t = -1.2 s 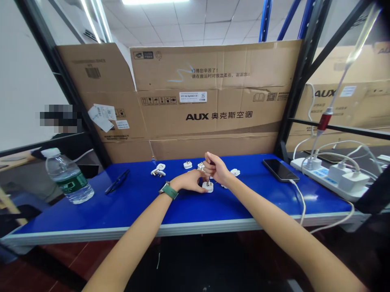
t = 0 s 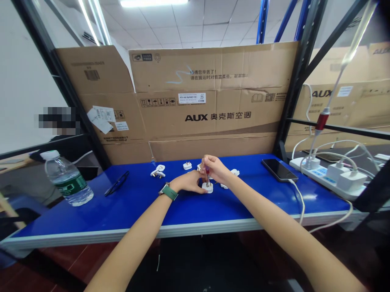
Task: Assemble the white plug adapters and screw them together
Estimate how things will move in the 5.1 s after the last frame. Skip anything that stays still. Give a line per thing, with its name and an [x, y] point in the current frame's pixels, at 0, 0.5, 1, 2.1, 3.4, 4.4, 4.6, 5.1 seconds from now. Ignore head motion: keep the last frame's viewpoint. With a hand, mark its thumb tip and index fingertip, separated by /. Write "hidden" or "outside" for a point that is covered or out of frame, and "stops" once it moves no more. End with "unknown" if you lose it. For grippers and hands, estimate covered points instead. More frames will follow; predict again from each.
right hand: [204, 159]/[209, 165] [203, 157]/[199, 164] [203, 158]/[202, 163] [204, 156]/[200, 164] [207, 153]/[207, 160] [204, 156]/[204, 162] [206, 153]/[203, 161] [200, 167]/[201, 170]

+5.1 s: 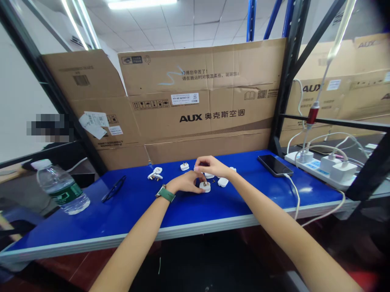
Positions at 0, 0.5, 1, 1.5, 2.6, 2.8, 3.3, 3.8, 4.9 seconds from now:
small screwdriver: [203, 171] [209, 176] [207, 176] [213, 168] hidden hidden hidden hidden [213, 167]
white plug adapter body: [205, 187] [205, 187] [205, 187] [205, 187] [198, 162] [198, 163] [198, 168] [191, 163] [158, 169]
white plug cover: hidden hidden hidden hidden [200, 161] [199, 163] [201, 168] [207, 155] hidden
left hand: [204, 192]/[206, 184] [205, 193]/[204, 185] [205, 193]/[204, 184] [204, 192]/[205, 185] [202, 167]/[198, 160] [203, 171]/[198, 161] [204, 176]/[198, 168] [198, 166]/[192, 160] [174, 170]/[172, 170]
right hand: [196, 167]/[198, 170] [208, 185]/[207, 184] [207, 186]/[205, 183] [213, 174]/[212, 174] [205, 164]/[199, 159] [202, 166]/[198, 159] [201, 172]/[196, 164] [208, 158]/[205, 149] [206, 174]/[211, 170]

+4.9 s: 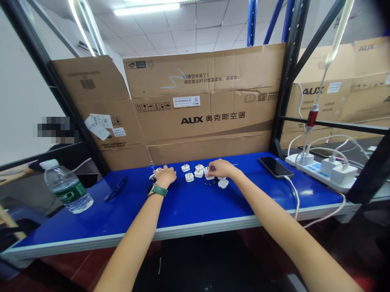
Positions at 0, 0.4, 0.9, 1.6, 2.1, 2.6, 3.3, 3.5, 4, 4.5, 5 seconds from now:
small screwdriver: [213, 169] [214, 166] [212, 171] [207, 182] [206, 182] [206, 182] [204, 179] [204, 179] [204, 176] [204, 175] [205, 172]
white plug adapter body: [190, 177] [189, 176] [201, 191] [208, 192] stops
left hand: [175, 171]/[173, 172] [192, 182]/[190, 175] [197, 200]/[205, 187] [205, 200]/[212, 188] stops
right hand: [207, 176]/[211, 172] [207, 168]/[211, 169] [212, 149]/[221, 161] [211, 149]/[213, 169] [203, 155]/[211, 171] [201, 155]/[210, 167] [200, 166]/[200, 173] [199, 164]/[201, 174] [201, 160]/[201, 169] [200, 159]/[200, 170] [203, 158]/[204, 163]

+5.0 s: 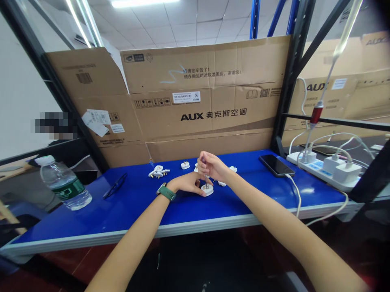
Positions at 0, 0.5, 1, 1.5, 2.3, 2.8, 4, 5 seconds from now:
small screwdriver: [205, 170] [210, 163] [210, 163] [210, 164] [214, 160] hidden [248, 165] [235, 157]
white plug adapter body: [207, 190] [205, 190] [205, 192] [205, 192] [205, 192] [197, 161] hidden hidden
white plug cover: hidden hidden hidden hidden hidden [199, 161] [229, 161] hidden
left hand: [207, 198]/[212, 186] [204, 199]/[211, 187] [207, 179]/[208, 177] [208, 180]/[208, 180] [205, 202]/[212, 190] [200, 167]/[198, 157] [187, 168]/[183, 166] [190, 165]/[189, 161]
right hand: [203, 155]/[204, 161] [211, 145]/[211, 152] [211, 146]/[212, 153] [213, 147]/[215, 153] [216, 140]/[216, 152] [204, 159]/[205, 158] [230, 163]/[229, 159] [216, 146]/[219, 152]

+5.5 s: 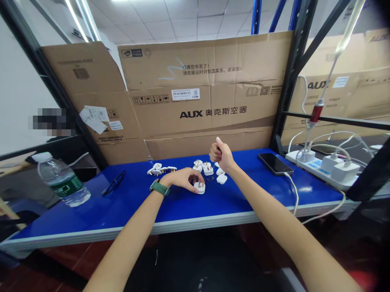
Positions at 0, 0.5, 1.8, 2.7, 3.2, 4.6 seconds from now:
small screwdriver: [214, 162] [211, 165] [203, 177] [203, 177] [203, 173] [203, 173]
right hand: [217, 137]/[222, 153] [220, 136]/[223, 153] [199, 153]/[208, 163] [199, 155]/[207, 164] [196, 157]/[201, 163] [199, 155]/[199, 161]

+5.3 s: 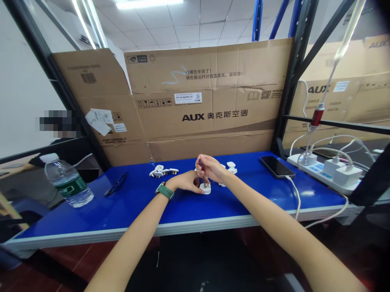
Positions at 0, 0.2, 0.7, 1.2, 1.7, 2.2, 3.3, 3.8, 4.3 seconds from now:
small screwdriver: [204, 173] [204, 169] [209, 166] [211, 163] [212, 163] [213, 163] hidden hidden hidden
white plug adapter: [205, 188] [205, 188] [205, 189] [205, 188] [205, 188] [205, 190] [199, 168] [198, 159] [198, 163]
left hand: [205, 194]/[209, 185] [204, 194]/[209, 185] [206, 190]/[210, 182] [206, 179]/[206, 179] [206, 178]/[207, 178] [207, 189]/[210, 181] [203, 173]/[201, 164] [201, 165]/[198, 154] [202, 169]/[196, 161]
right hand: [201, 157]/[201, 163] [204, 152]/[203, 160] [214, 143]/[213, 157] [224, 138]/[219, 155] [226, 137]/[222, 152] [223, 137]/[221, 153] [213, 145]/[215, 157] [199, 162]/[203, 162] [200, 164]/[200, 159]

